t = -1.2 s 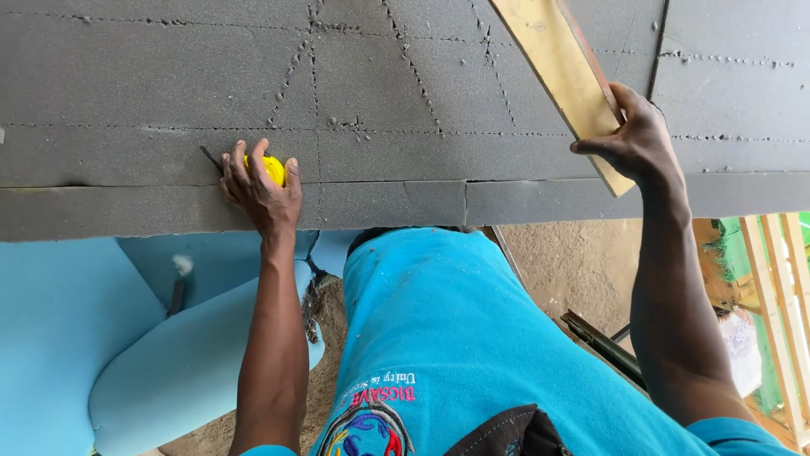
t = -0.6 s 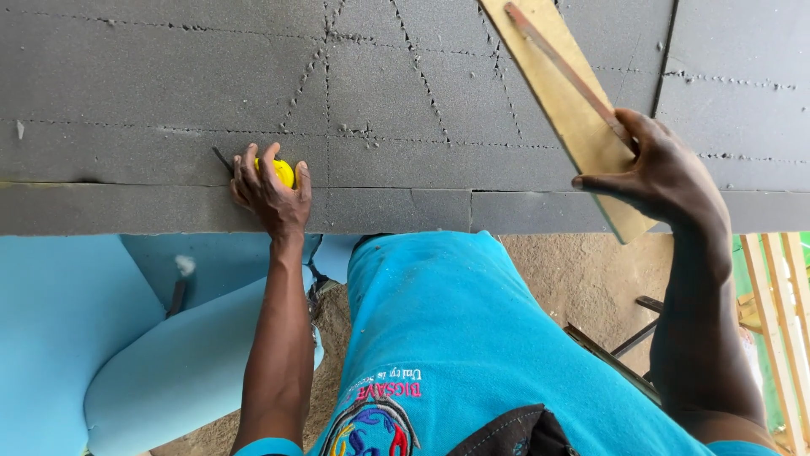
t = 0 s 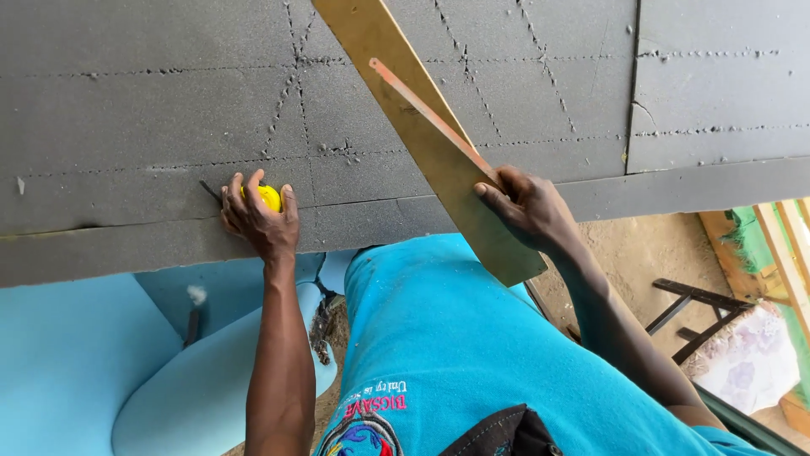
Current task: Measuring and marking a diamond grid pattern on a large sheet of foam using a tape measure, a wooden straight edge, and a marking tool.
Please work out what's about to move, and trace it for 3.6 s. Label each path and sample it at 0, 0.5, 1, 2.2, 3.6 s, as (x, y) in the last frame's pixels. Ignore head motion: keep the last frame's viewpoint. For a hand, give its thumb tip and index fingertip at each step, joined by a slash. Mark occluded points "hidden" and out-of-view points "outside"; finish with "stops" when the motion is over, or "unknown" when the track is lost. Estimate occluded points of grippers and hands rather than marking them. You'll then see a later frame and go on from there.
wooden straight edge: (411, 108) (407, 101) (409, 82) (219, 31) outside
orange hacksaw blade: (437, 122) (427, 117) (435, 110) (508, 106) (407, 129)
yellow tape measure: (265, 199) (266, 198) (264, 202) (264, 202) (407, 221)
left hand: (287, 190)/(261, 174) (284, 190)/(261, 174) (288, 187)/(236, 168) (188, 160)/(212, 192) (406, 210)/(399, 173)
right hand: (479, 190)/(488, 189) (470, 196)/(480, 196) (481, 191)/(490, 207) (514, 186)/(508, 179) (415, 200)/(410, 192)

